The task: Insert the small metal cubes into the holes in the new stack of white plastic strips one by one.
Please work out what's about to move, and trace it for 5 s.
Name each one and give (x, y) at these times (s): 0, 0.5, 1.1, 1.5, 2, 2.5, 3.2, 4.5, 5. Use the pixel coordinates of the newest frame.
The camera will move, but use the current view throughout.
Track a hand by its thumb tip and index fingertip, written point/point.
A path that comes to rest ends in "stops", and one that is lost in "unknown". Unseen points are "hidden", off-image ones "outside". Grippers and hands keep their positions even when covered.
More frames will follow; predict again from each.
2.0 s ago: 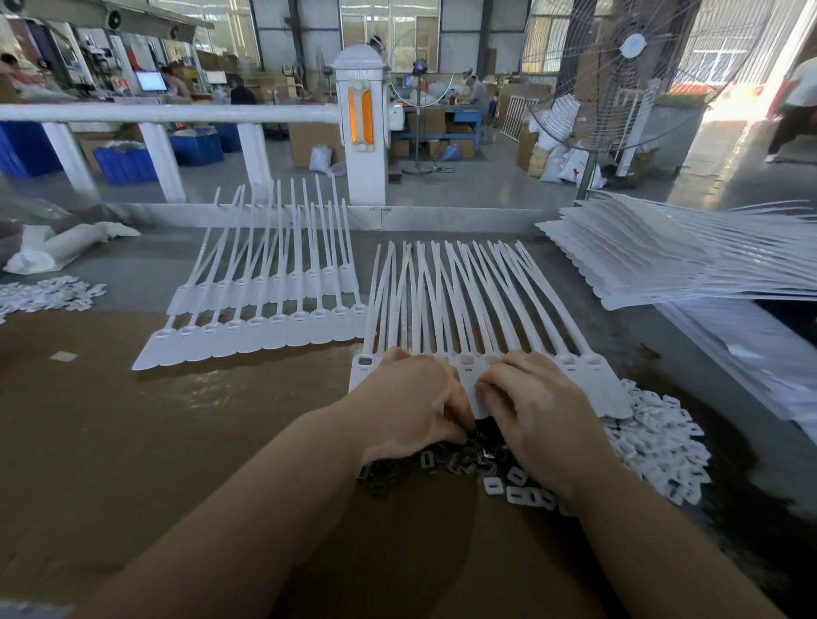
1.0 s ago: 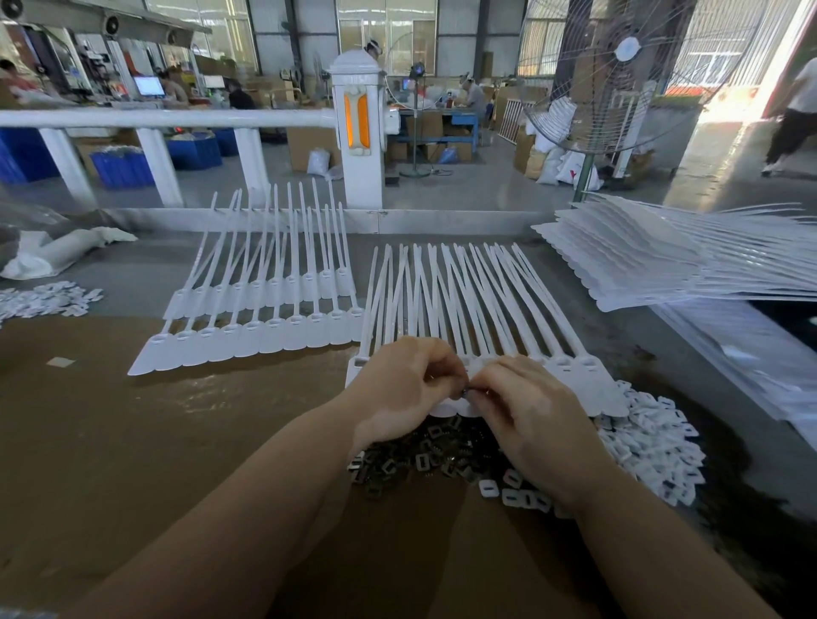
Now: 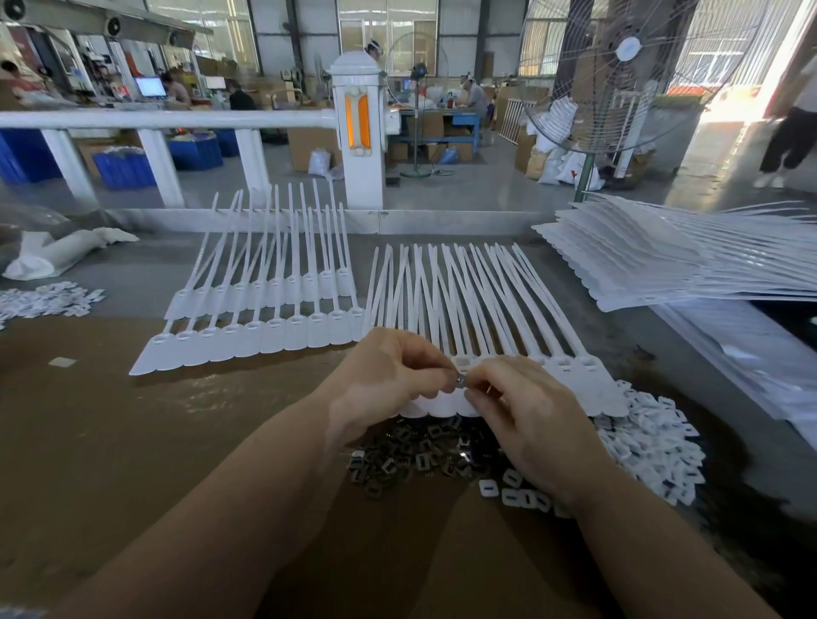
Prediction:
small metal insert: (461, 380) (461, 383) (427, 362) (431, 351) (439, 357) (439, 363) hidden hidden (437, 363)
small metal insert: (462, 380) (463, 385) (459, 401) (459, 401) (459, 401) (459, 401) (462, 398) (450, 352) (419, 358)
left hand: (455, 379)/(462, 378) (450, 384)/(462, 377) (424, 361)/(429, 362) (429, 343)/(428, 340) (439, 353)/(436, 351) (444, 357)/(438, 353) (463, 401)/(471, 396) (450, 347)/(455, 351) (411, 351)/(415, 350)
right hand: (468, 393)/(467, 391) (469, 391)/(474, 398) (470, 392)/(475, 398) (469, 396)/(476, 401) (472, 399)/(479, 402) (474, 399)/(479, 401) (482, 385)/(486, 393) stops

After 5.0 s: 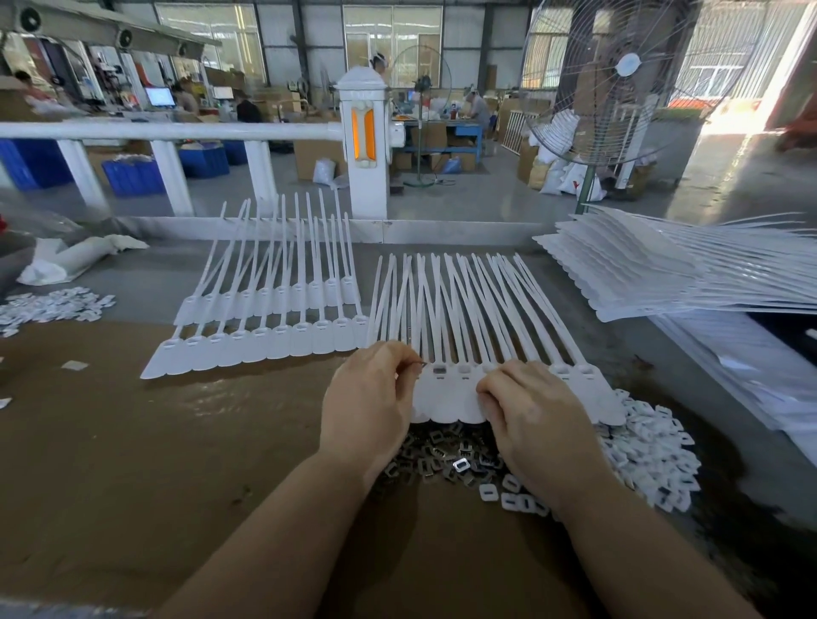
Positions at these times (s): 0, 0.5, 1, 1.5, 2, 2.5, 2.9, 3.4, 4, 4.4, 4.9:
left hand: (414, 358)/(418, 358) (415, 365)/(420, 367) (419, 371)/(421, 374) stops

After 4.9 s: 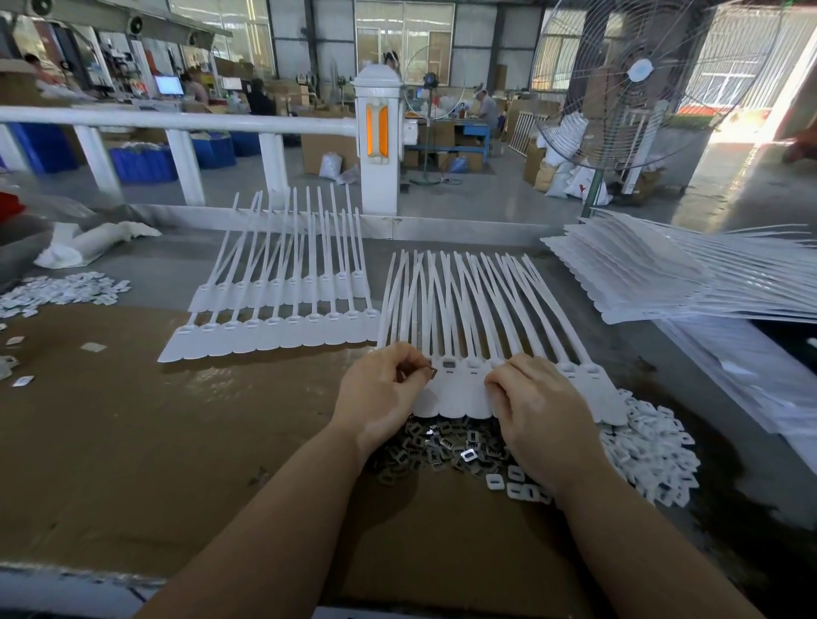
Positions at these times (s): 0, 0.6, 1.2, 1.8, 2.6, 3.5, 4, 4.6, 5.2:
small metal insert: (431, 370) (431, 369) (468, 342) (524, 357) (478, 334) (501, 342) (494, 349) (483, 350) (471, 350)
left hand: (430, 366)/(433, 368) (430, 363)/(433, 366) (463, 338)/(470, 341) (518, 348)/(529, 356) (475, 334)/(484, 341) (400, 318)/(404, 311) (387, 341)/(386, 324) (386, 334)/(387, 320) (394, 342)/(386, 319)
right hand: (498, 384)/(496, 390) (493, 374)/(493, 393) (509, 320)/(490, 330) (551, 305)/(527, 304) (483, 332)/(476, 327) (503, 342)/(493, 329) (490, 352)/(488, 344) (482, 348)/(475, 343) (472, 349)/(466, 344)

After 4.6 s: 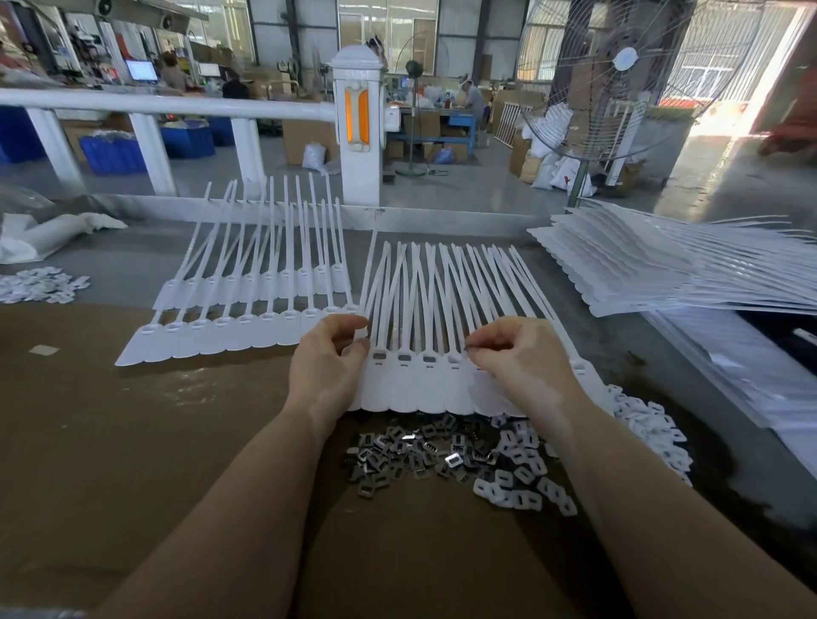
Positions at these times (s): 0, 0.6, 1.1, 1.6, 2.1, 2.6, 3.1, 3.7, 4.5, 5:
small metal insert: (468, 347) (456, 347) (450, 356) stops
small metal insert: hidden hidden hidden hidden hidden hidden hidden (425, 414) (452, 384) (480, 355)
left hand: (366, 331)/(367, 316) (374, 340)/(367, 315) stops
right hand: (468, 345)/(460, 340) (457, 346)/(451, 341) (453, 350)/(445, 351) (455, 349)/(445, 351) (463, 346)/(449, 339) (471, 346)/(446, 346) (469, 345)/(451, 342) (423, 402)/(409, 402) (452, 375)/(445, 378) (487, 339)/(476, 342)

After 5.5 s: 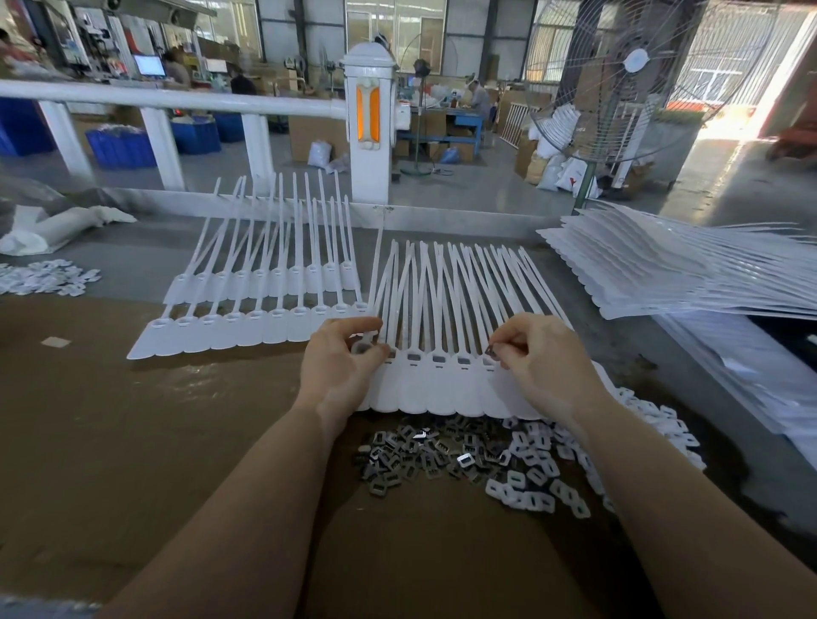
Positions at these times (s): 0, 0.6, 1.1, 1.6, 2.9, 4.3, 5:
small metal insert: (490, 352) (482, 384) (479, 388) (476, 393) (498, 366) (490, 360) (490, 362)
right hand: (499, 335)/(489, 339) (496, 365)/(481, 362) (483, 380)/(474, 382) (466, 400)/(470, 393) (498, 367)/(492, 365) (496, 346)/(487, 351) (499, 351)/(485, 350)

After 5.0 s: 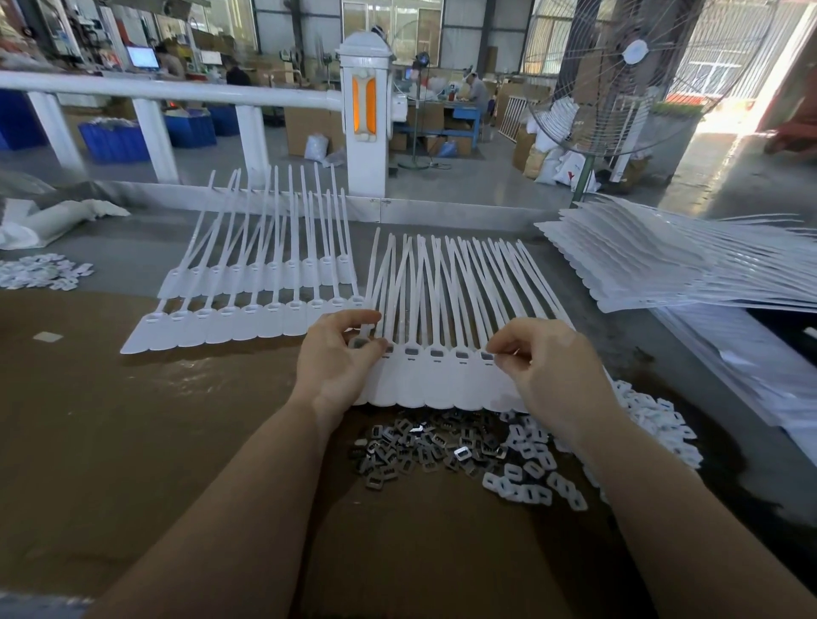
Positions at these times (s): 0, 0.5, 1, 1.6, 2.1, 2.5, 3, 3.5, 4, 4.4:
small metal insert: hidden hidden (458, 442) (455, 444) (523, 346) (514, 355) (513, 357) (513, 357) (513, 357) hidden
right hand: (496, 344)/(482, 343) (473, 433)/(464, 427) (448, 439)/(432, 431) (444, 437)/(453, 437) (528, 335)/(517, 340) (521, 341)/(511, 345) (530, 337)/(512, 344) (491, 362)/(482, 362) (451, 430)/(444, 425) (457, 433)/(458, 423)

